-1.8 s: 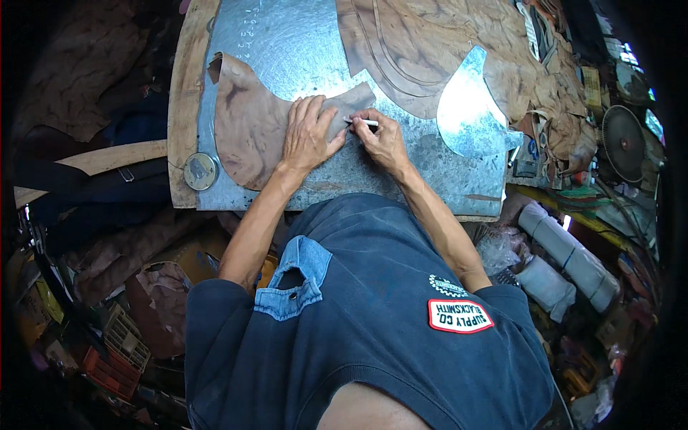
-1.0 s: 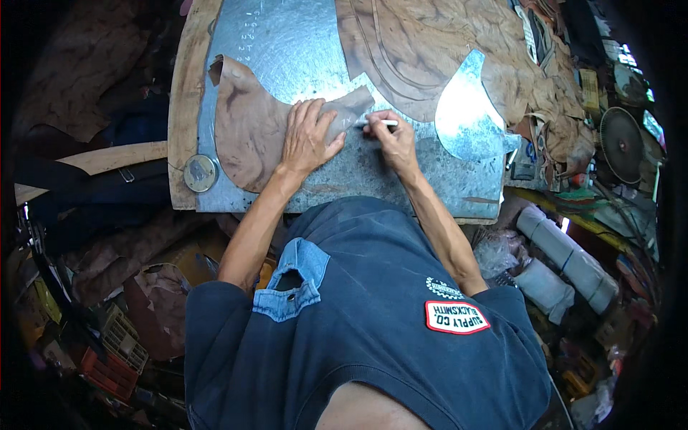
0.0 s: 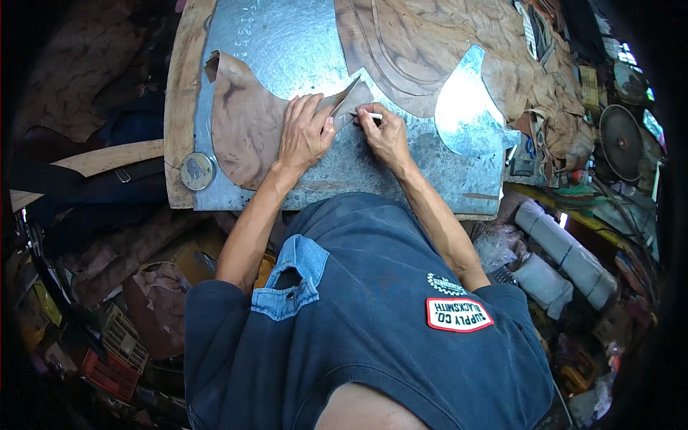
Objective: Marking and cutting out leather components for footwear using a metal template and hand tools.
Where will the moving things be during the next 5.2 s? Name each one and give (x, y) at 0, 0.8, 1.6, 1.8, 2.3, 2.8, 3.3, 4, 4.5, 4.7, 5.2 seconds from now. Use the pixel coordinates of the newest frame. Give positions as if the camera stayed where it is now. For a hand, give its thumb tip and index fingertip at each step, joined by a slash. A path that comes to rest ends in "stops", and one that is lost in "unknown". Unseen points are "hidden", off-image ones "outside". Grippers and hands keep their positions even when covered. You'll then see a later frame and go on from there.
white marking pen: (368, 115) (391, 121) (359, 117) (362, 124) (363, 110) (381, 115) (354, 119) (372, 113) (398, 159) (379, 155) (405, 146)
stack of curved brown leather cutouts: (260, 129) (257, 127) (256, 125) (257, 125) (256, 126) (257, 126) (257, 126) (258, 124) (277, 146) (274, 148) (377, 87)
left hand: (330, 121)/(328, 107) (336, 121)/(340, 96) (326, 118)/(332, 97) (328, 119)/(332, 96) (326, 118)/(332, 95) (341, 130)/(341, 101) (327, 119)/(332, 97) (329, 118)/(333, 91) (301, 119)/(299, 94) (300, 120)/(291, 106) (355, 47)/(360, 30)
right hand: (362, 111)/(358, 112) (384, 115)/(377, 113) (351, 119)/(349, 114) (355, 120)/(351, 120) (356, 109)/(355, 107) (373, 110)/(367, 110) (349, 119)/(346, 114) (365, 110)/(361, 113) (387, 152)/(374, 148) (368, 153)/(360, 140) (390, 140)/(394, 120)

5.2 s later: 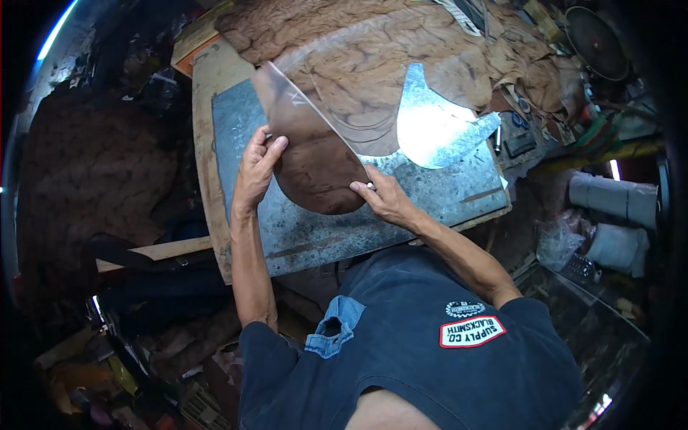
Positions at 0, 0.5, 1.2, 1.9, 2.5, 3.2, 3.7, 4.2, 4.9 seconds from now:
white marking pen: (370, 186) (370, 192) (383, 103) (391, 120) (382, 163) (375, 171) (360, 198) (346, 201) (354, 196)
stack of curved brown leather cutouts: (312, 156) (315, 173) (316, 201) (316, 201) (316, 201) (316, 201) (316, 201) hidden hidden
stack of curved brown leather cutouts: (360, 105) (360, 105) (361, 95) (336, 132) (338, 150) (321, 160) (293, 192) (309, 170) (304, 185)
left hand: (283, 139)/(285, 124) (301, 135)/(284, 109) (363, 148)/(341, 119) (299, 124)/(294, 99) (323, 147)/(311, 134) (300, 170)/(281, 144) (218, 182)/(216, 158) (305, 111)/(260, 84) (272, 177)/(252, 162)
right hand: (353, 187)/(354, 170) (359, 187)/(356, 178) (371, 98)/(373, 97) (367, 126)/(359, 101) (367, 163)/(383, 143) (366, 167)/(366, 147) (354, 192)/(343, 174) (328, 204)/(328, 199) (338, 196)/(338, 196)

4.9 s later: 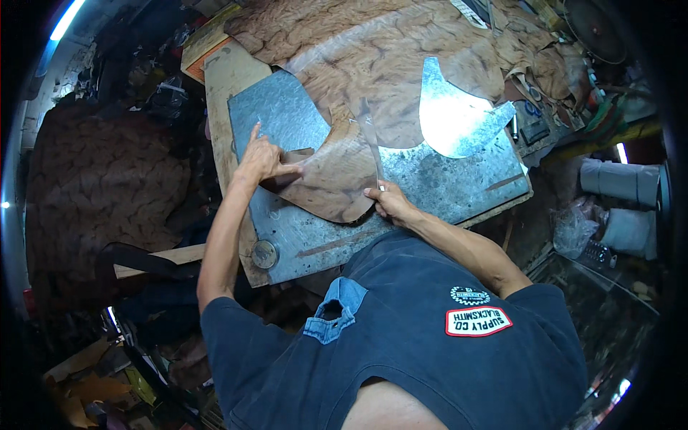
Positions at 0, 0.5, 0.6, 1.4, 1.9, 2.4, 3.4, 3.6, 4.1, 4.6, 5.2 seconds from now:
white marking pen: (382, 189) (390, 191) (388, 191) (382, 194) (390, 184) (400, 173) (387, 175) (398, 178) (474, 169) (469, 181) (490, 162)
stack of curved brown leather cutouts: hidden hidden hidden (345, 174) (346, 161) (335, 162) (331, 172) (342, 169) (436, 139) (446, 136) (457, 127)
stack of curved brown leather cutouts: (331, 181) (341, 173) (340, 175) (350, 174) (350, 163) (338, 165) (335, 172) (347, 167) (450, 129) (456, 126) (466, 117)
left hand: (298, 173)/(276, 160) (286, 146)/(280, 143) (284, 149)/(279, 145) (348, 151)/(329, 134) (335, 158)/(335, 132) (334, 166)/(327, 148) (317, 168)/(303, 153) (325, 165)/(311, 151) (407, 111)/(396, 103) (417, 88)/(414, 91) (411, 76)/(402, 81)
right hand: (366, 190)/(365, 190) (374, 189)/(373, 188) (371, 190)/(371, 189) (375, 194)/(382, 179) (371, 185)/(377, 160) (386, 179)/(383, 158) (383, 176)/(385, 151) (390, 181)/(390, 156) (463, 166)/(451, 146) (461, 173)/(452, 168) (482, 155)/(467, 153)

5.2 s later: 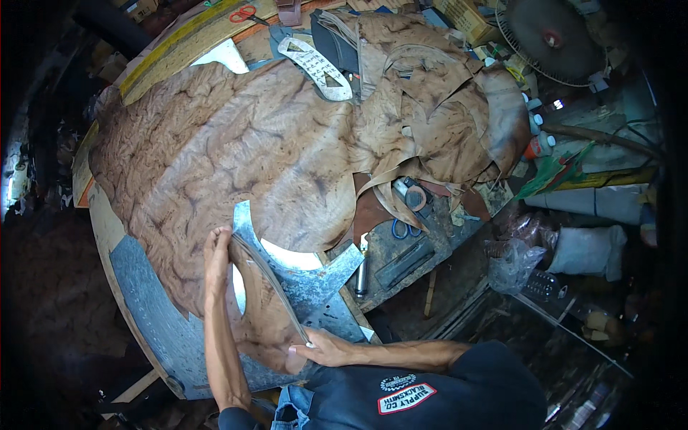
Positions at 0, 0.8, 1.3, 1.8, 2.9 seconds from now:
white marking pen: (310, 344) outside hidden hidden (372, 219)
stack of curved brown leather cutouts: (263, 317) outside (382, 40) (380, 31) (374, 60)
stack of curved brown leather cutouts: (263, 317) outside (382, 40) (380, 31) (374, 60)
left hand: (224, 233)/(224, 230) (265, 257)/(244, 241) (267, 257)/(243, 241) (267, 259)/(244, 242) (280, 276)/(257, 259)
right hand: (292, 348)/(286, 333) outside (430, 56)/(430, 58) (425, 47)/(421, 46) (357, 239)/(359, 221)

